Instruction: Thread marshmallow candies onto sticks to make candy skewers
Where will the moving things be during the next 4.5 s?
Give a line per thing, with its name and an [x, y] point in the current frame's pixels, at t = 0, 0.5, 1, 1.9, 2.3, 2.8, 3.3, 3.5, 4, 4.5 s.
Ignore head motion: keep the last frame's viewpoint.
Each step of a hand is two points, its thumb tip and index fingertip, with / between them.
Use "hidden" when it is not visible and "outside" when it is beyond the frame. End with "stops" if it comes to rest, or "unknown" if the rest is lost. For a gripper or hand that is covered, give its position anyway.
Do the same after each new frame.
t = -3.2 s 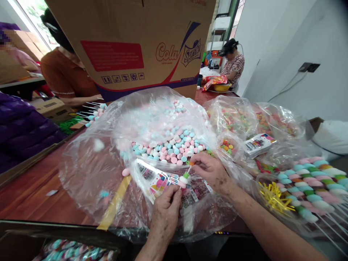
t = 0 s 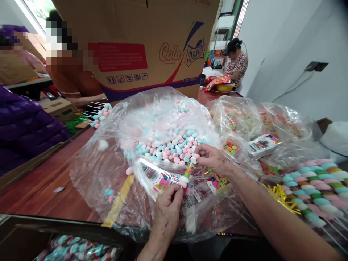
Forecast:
pale pink marshmallow: [196, 157] [193, 160] [192, 159] [190, 165] [185, 170] [186, 169] [188, 169] [189, 169] [190, 168] [194, 168]
left hand: [182, 189]/[184, 197] [183, 188]/[185, 195] [181, 189]/[182, 198] [181, 189]/[182, 197] [179, 188]/[180, 199] [182, 188]/[182, 198] [182, 188]/[182, 203] [181, 188]/[183, 204] [183, 188]/[183, 202] [183, 189]/[187, 191]
right hand: [196, 159]/[196, 156] [196, 163]/[192, 162] [193, 156]/[194, 157] [193, 164]/[185, 161] [190, 173]/[180, 165] [190, 169]/[181, 163] [192, 171]/[182, 161] [193, 171]/[183, 162] [192, 176]/[186, 158] [196, 176]/[192, 152]

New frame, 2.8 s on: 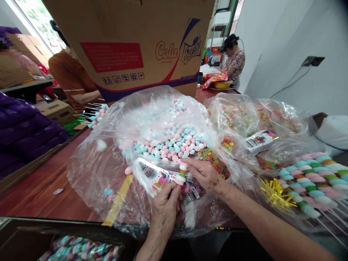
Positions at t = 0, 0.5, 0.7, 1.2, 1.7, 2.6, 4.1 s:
orange gummy ring: [183, 172] [184, 172] [185, 173] [186, 173] [189, 172] [193, 171] [193, 174]
pale pink marshmallow: [184, 167] [185, 166] [187, 167] [188, 166] [191, 166] [199, 167] [198, 171]
left hand: [180, 185]/[181, 195] [180, 185]/[180, 201] [179, 186]/[181, 202] [181, 186]/[182, 199] [181, 187]/[186, 188] [178, 181]/[181, 187] [176, 182]/[179, 189]
right hand: [187, 167]/[178, 161] [189, 168]/[179, 160] [190, 168]/[181, 161] [190, 174]/[183, 156] [194, 174]/[190, 150] [199, 173]/[195, 171] [195, 177]/[191, 177]

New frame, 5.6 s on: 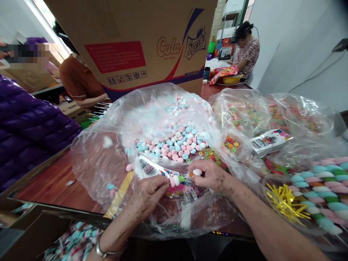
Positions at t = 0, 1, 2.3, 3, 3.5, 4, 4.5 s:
white stick with pink, white and green candies: [175, 181] [169, 179] [177, 179] [181, 178] [182, 178] stops
pale pink marshmallow: [197, 172] [200, 165] [197, 166] [195, 164] [196, 163] [193, 164] [193, 159]
left hand: [167, 185]/[167, 194] [161, 183]/[161, 192] [169, 181]/[170, 192] [174, 183]/[177, 191] [174, 184]/[179, 191] [178, 184]/[183, 190] [179, 183]/[181, 192]
right hand: [196, 179]/[192, 179] [195, 170]/[194, 168] [192, 174]/[188, 167] [193, 164]/[186, 161] [194, 158]/[186, 157] [192, 162]/[183, 161] [204, 151]/[196, 145]

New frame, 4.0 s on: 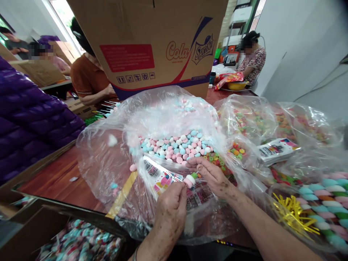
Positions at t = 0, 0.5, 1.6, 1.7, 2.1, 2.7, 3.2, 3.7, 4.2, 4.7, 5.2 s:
white stick with pink, white and green candies: [190, 181] [188, 179] [188, 179] [188, 178] [189, 179] [176, 178] [173, 178] [179, 178] [189, 183] [188, 182] [185, 182]
orange gummy ring: [200, 175] [200, 175] hidden hidden hidden hidden hidden hidden [201, 161] [195, 164] hidden
pale pink marshmallow: [200, 167] [198, 163] [192, 172] [193, 169] [193, 169] [177, 168] [175, 168] [182, 168] [194, 172] [192, 171] [189, 173]
left hand: [183, 188]/[188, 194] [184, 186]/[185, 195] [188, 183]/[190, 187] [188, 184]/[189, 189] [189, 185]/[188, 196] [177, 186]/[176, 195] [175, 186]/[175, 193] [178, 187]/[179, 196] [186, 191]/[190, 197] [185, 190]/[189, 197] [183, 190]/[185, 200]
right hand: [198, 165]/[189, 164] [211, 155]/[203, 148] [193, 172]/[190, 170] [195, 169]/[190, 163] [195, 168]/[194, 167] [201, 171]/[199, 174] [187, 184]/[184, 186] [186, 183]/[183, 186] [203, 160]/[202, 159] [198, 166]/[193, 161] [198, 176]/[185, 166]

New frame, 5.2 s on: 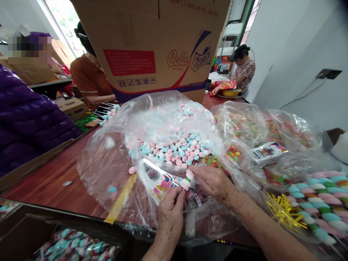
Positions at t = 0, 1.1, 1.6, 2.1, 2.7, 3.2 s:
orange gummy ring: hidden [183, 163] [187, 165] [195, 168] stops
pale pink marshmallow: [190, 175] [182, 170] [185, 170] [192, 173] stops
right hand: [199, 177]/[187, 167] [197, 154]/[195, 155] [199, 164]/[194, 160] [199, 162]/[199, 157] [202, 162]/[197, 158] [200, 166]/[191, 162]

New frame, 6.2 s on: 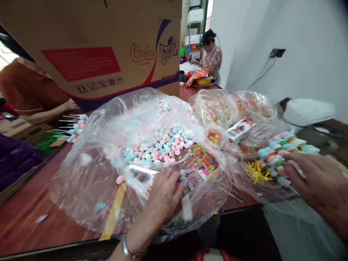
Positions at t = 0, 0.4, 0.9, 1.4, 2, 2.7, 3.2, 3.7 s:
clear printed candy wrapper: [193, 178] [193, 170] [213, 168] [213, 176] [217, 173] [218, 171] [211, 171] [205, 171]
left hand: [183, 181]/[182, 180] [188, 172]/[191, 171] [212, 170]/[212, 172] [212, 173]/[206, 184] [219, 176]/[216, 180] [215, 172]/[215, 175] unknown
right hand: [281, 163]/[282, 156] [258, 174]/[254, 165] [224, 162]/[221, 166] [218, 164]/[224, 175] [230, 164]/[235, 176] [234, 165]/[235, 177] [329, 159]/[324, 163] outside/[337, 149]

